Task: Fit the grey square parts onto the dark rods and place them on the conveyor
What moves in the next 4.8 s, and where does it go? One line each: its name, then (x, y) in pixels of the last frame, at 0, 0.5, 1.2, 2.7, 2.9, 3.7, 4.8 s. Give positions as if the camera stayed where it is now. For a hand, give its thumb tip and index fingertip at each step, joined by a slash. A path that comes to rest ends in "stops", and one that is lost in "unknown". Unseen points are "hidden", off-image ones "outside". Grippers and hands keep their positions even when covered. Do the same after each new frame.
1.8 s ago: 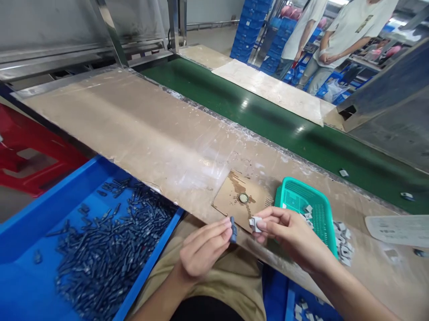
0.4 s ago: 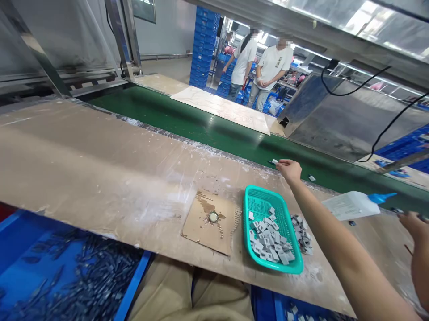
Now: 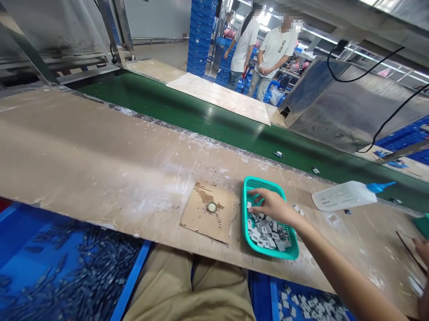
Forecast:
grey square part: hidden (252, 199) (193, 219) (269, 154) (323, 186) stops
dark rod: hidden hidden (153, 264) (266, 155) (268, 172) stops
grey square part: hidden hidden hidden hidden hidden (241, 209) (165, 251)
dark rod: hidden hidden hidden hidden hidden (58, 300) (131, 280)
right hand: (251, 204)/(249, 194) (253, 199)/(250, 195) (214, 212)/(211, 207) (268, 150)/(269, 149) (267, 169)/(266, 167) (250, 208)/(246, 199) (217, 227)/(214, 212)

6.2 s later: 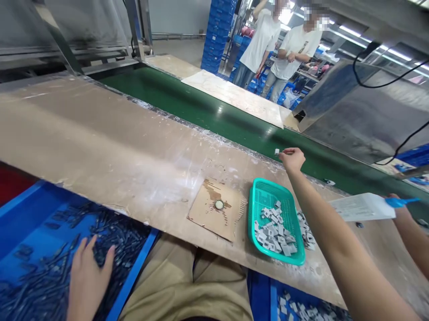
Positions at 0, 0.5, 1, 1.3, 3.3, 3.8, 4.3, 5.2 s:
grey square part: (278, 152) (286, 163) stops
dark rod: (280, 152) (285, 164) stops
grey square part: hidden hidden (251, 203) (215, 207) (290, 168) stops
dark rod: hidden hidden hidden (140, 262) (289, 169) stops
grey square part: hidden hidden hidden hidden hidden (250, 200) (218, 205) (223, 223)
dark rod: hidden hidden hidden hidden hidden (117, 261) (177, 246) (220, 226)
right hand: (277, 150)/(280, 151) (268, 218)/(260, 214) (252, 205)/(248, 194) (224, 205)/(224, 198) (265, 219)/(262, 210) (250, 203)/(250, 192) (222, 207)/(217, 199) (224, 229)/(228, 216)

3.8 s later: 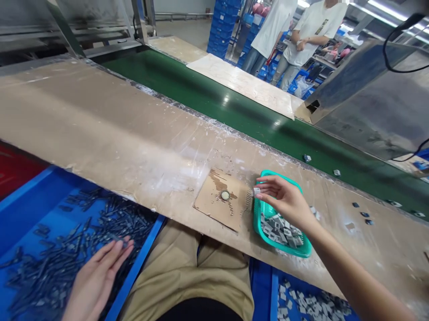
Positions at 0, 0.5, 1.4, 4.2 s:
grey square part: (257, 191) (222, 196) (228, 213) (355, 174)
dark rod: (125, 243) (182, 232) (225, 215) (354, 174)
left hand: (124, 245)/(119, 242) (183, 235)/(185, 230) (226, 221)/(226, 222) (123, 254)/(115, 248)
right hand: (257, 194)/(257, 183) (227, 197)/(223, 190) (231, 218)/(235, 206) (253, 199)/(249, 193)

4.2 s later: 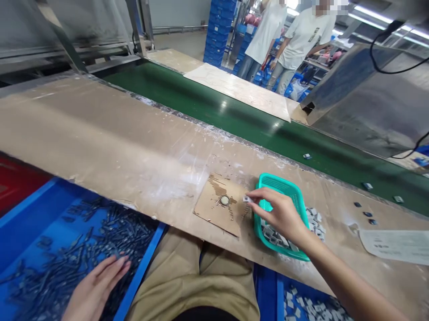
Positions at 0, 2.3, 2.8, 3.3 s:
grey square part: (247, 199) (310, 165) stops
dark rod: (123, 259) (308, 163) stops
grey square part: hidden (275, 201) (264, 191) (228, 196)
right hand: (251, 203)/(247, 197) (275, 204)/(274, 201) (267, 191)/(257, 185) (230, 199)/(227, 193)

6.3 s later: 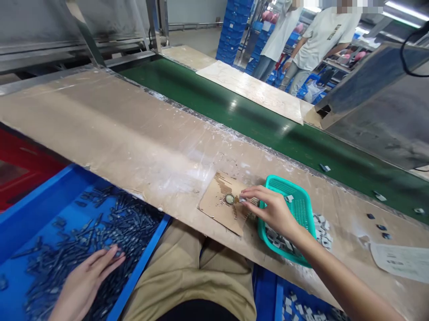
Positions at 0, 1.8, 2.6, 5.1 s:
grey square part: (242, 199) (383, 180) stops
grey square part: hidden hidden (256, 201) (330, 148)
dark rod: hidden hidden (88, 266) (326, 148)
right hand: (247, 202)/(241, 198) (301, 173)/(302, 173) (261, 203)/(255, 196) (294, 196)/(295, 192)

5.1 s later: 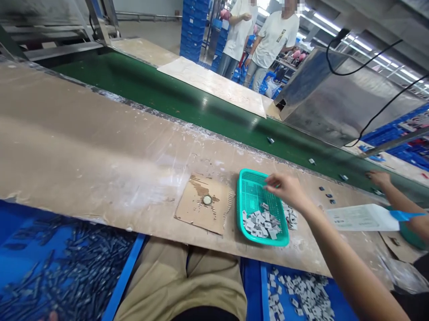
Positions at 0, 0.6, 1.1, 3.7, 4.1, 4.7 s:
grey square part: hidden (262, 192) (220, 195) (277, 150) stops
dark rod: hidden hidden (95, 303) (276, 150) stops
grey square part: hidden hidden hidden hidden (252, 201) (206, 202)
right hand: (265, 187)/(265, 183) (259, 195)/(259, 195) (222, 196)/(215, 188) (261, 223)/(250, 216) (252, 205)/(244, 198) (210, 206)/(207, 203)

